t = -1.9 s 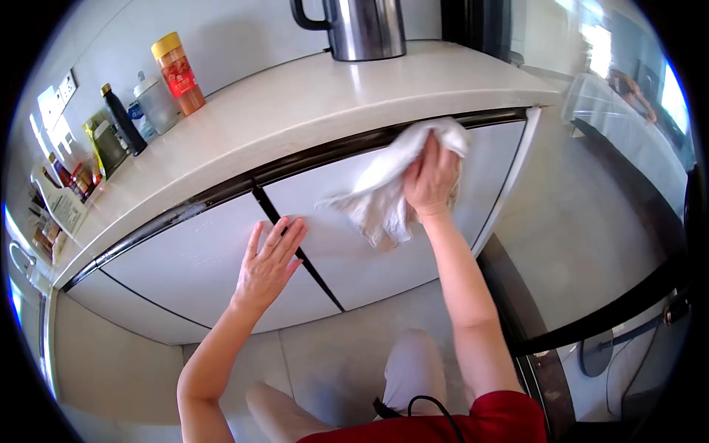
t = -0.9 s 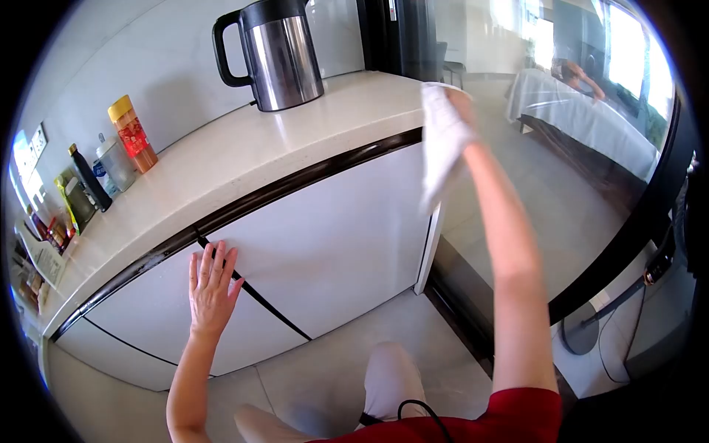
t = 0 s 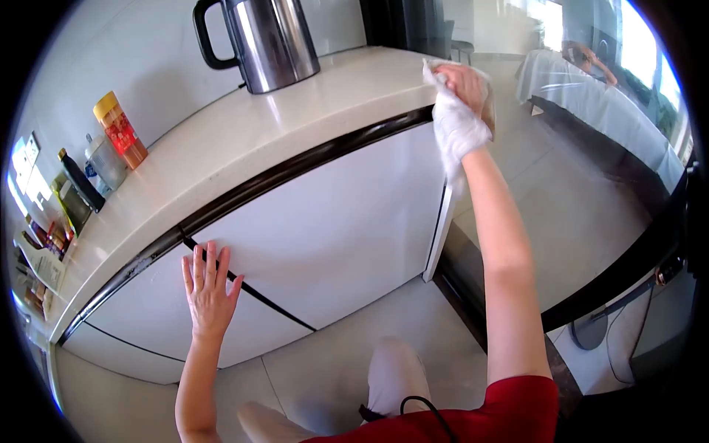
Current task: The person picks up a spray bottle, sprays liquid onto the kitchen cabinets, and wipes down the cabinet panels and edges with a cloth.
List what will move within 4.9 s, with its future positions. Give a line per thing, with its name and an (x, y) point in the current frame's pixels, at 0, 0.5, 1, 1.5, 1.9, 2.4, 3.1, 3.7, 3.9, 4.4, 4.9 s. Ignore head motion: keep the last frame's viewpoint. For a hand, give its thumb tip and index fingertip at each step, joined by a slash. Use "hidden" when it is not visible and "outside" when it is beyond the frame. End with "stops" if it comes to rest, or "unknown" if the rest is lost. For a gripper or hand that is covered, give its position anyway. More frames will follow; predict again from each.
white cleaning cloth: (456, 122) (350, 262) (414, 205) (395, 250) (407, 217) (407, 226) (425, 193) (411, 202) (409, 206) stops
left hand: (235, 278)/(223, 248) (235, 279)/(225, 247) (234, 271)/(227, 242) (241, 271)/(231, 243) stops
right hand: (444, 82)/(440, 72) (341, 233)/(357, 215) (405, 187)/(416, 172) (387, 221)/(402, 210) (406, 207)/(412, 194) (401, 197)/(419, 176) (433, 166)/(434, 161) (421, 170)/(423, 168) (419, 168)/(421, 164) (418, 170)/(419, 166) (424, 162)/(427, 157)

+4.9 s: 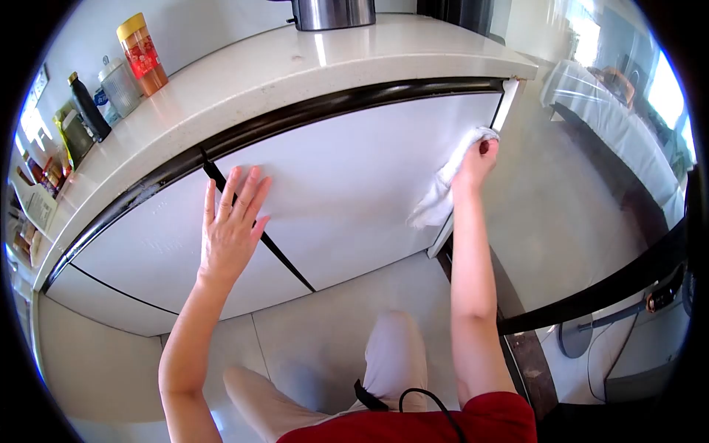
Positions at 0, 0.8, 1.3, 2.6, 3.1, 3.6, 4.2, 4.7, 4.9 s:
white cleaning cloth: (448, 177) (436, 135) (460, 149) (400, 252) (391, 248) (347, 236) (292, 209) (297, 287) (298, 297)
left hand: (261, 220)/(265, 178) (253, 220)/(263, 181) (247, 221)/(260, 182) (259, 216)/(263, 185) (257, 223)/(260, 189) (246, 218)/(258, 189) (233, 230)/(245, 195) (278, 305)/(274, 290) (290, 303)/(296, 303)
right hand: (468, 132)/(471, 128) (424, 138)/(430, 128) (466, 139)/(477, 126) (397, 258)/(403, 254) (392, 245)/(396, 244) (315, 251)/(312, 238) (248, 221)/(243, 210) (281, 291)/(269, 286) (290, 304)/(287, 309)

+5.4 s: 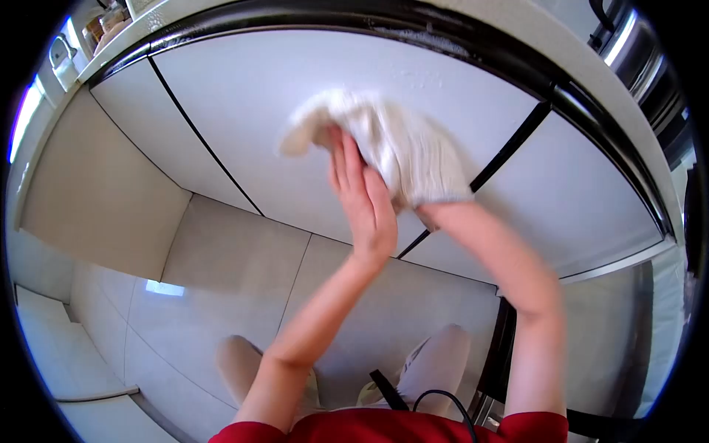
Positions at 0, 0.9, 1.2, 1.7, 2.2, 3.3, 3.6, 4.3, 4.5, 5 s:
white cleaning cloth: (399, 146) (517, 168) (441, 94) (409, 74) (583, 155) (633, 230) (644, 253) (635, 232) (650, 258) (630, 257)
left hand: (370, 172)/(343, 133) (496, 197)/(501, 148) (418, 120)/(395, 54) (344, 69)/(318, 13) (537, 146)/(544, 91) (582, 196)/(615, 189) (464, 133)/(503, 102) (487, 92)/(524, 56) (549, 79)/(597, 52) (502, 25)/outside
right hand: (357, 164)/(353, 121) (495, 145)/(517, 117) (388, 79)/(408, 37) (371, 86)/(352, 29) (564, 136)/(565, 104) (638, 207)/(637, 194) (661, 239)/(665, 230) (644, 226)/(645, 211) (671, 258)/(675, 249) (649, 259)/(652, 255)

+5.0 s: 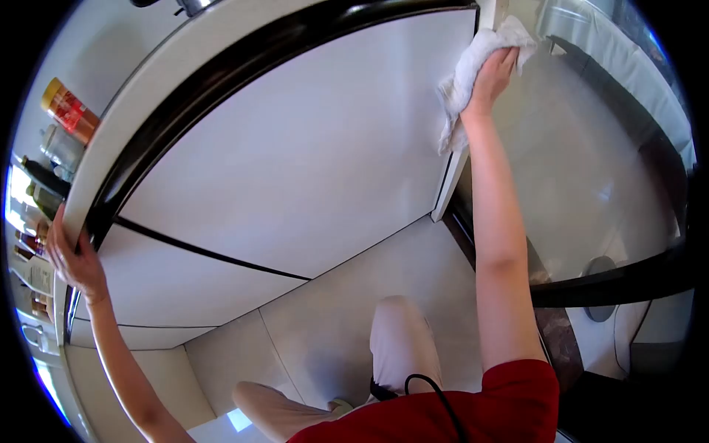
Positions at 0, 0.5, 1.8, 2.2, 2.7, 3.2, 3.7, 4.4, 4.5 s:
white cleaning cloth: (471, 75) (446, 200) (447, 194) (452, 193) (451, 195) (449, 191) (447, 204) (448, 196) (447, 196)
left hand: (77, 223)/(58, 211) (58, 237)/(43, 230) (68, 226)/(51, 219) (69, 228)/(51, 222) (72, 224)/(51, 217) (74, 224)/(53, 217) (313, 237)/(316, 203) (397, 201)/(421, 176) (397, 203)/(420, 177)
right hand: (497, 46)/(503, 36) (447, 188)/(450, 181) (451, 185)/(459, 175) (466, 173)/(465, 166) (462, 178)/(462, 172) (463, 175)/(462, 168) (462, 179)/(459, 175) (447, 187)/(455, 177) (447, 185)/(454, 178)

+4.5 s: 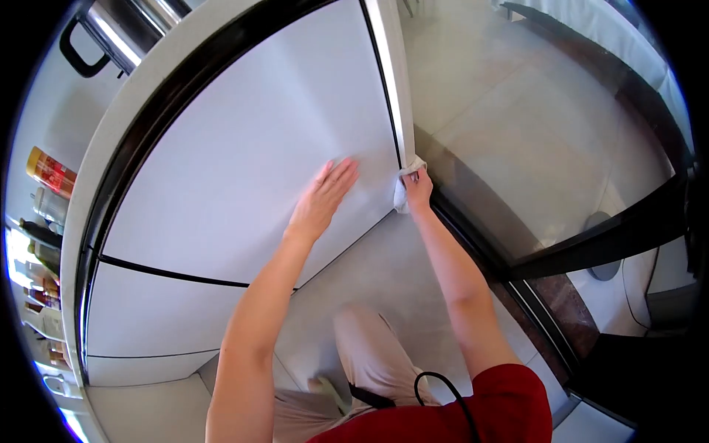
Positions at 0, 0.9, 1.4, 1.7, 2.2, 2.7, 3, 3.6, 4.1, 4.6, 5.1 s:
white cleaning cloth: (405, 184) (405, 108) (395, 70) (406, 134) (415, 192) (401, 198) (358, 193) (327, 128) (335, 233) (399, 189) (381, 216)
left hand: (341, 201)/(357, 171) (373, 131)/(399, 99) (356, 97)/(379, 63) (365, 160)/(389, 134) (389, 203)/(400, 184) (369, 222)/(380, 203) (336, 224)/(345, 209) (291, 172)/(297, 142) (315, 255)/(325, 233) (380, 206)/(389, 187) (372, 231)/(373, 211)
right hand: (403, 174)/(410, 165) (390, 105)/(402, 83) (371, 71)/(390, 51) (384, 135)/(402, 118) (398, 188)/(411, 180) (388, 194)/(385, 191) (343, 209)/(331, 202) (295, 174)/(290, 151) (305, 250)/(312, 234) (350, 217)/(358, 208) (351, 224)/(359, 215)

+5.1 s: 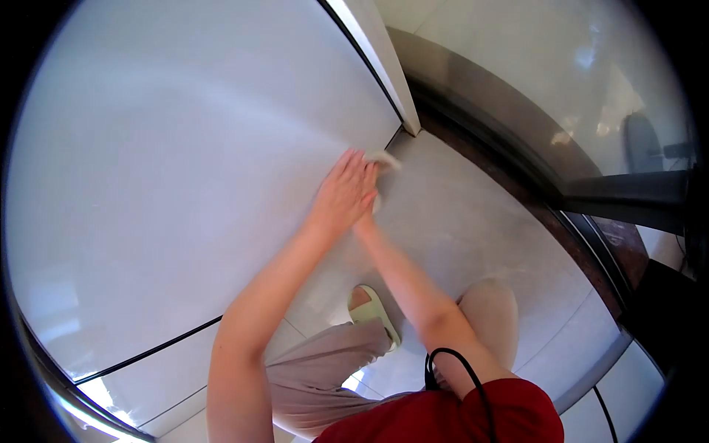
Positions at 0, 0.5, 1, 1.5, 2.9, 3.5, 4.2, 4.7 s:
white cleaning cloth: (381, 166) (379, 179) (324, 169) (396, 145) (377, 185) (318, 262) (243, 170) (140, 199)
left hand: (373, 197)/(366, 165) (373, 211)/(361, 192) (310, 257)/(290, 210) (382, 194)/(366, 163) (348, 208)/(354, 198) (301, 279)/(303, 271) (252, 219)/(251, 203) (196, 259)/(152, 248)
right hand: (344, 185)/(351, 169) (354, 186)/(361, 171) (283, 209)/(282, 183) (371, 150)/(374, 139) (364, 178)/(351, 175) (312, 264)/(310, 257) (222, 181)/(240, 137) (138, 219)/(129, 138)

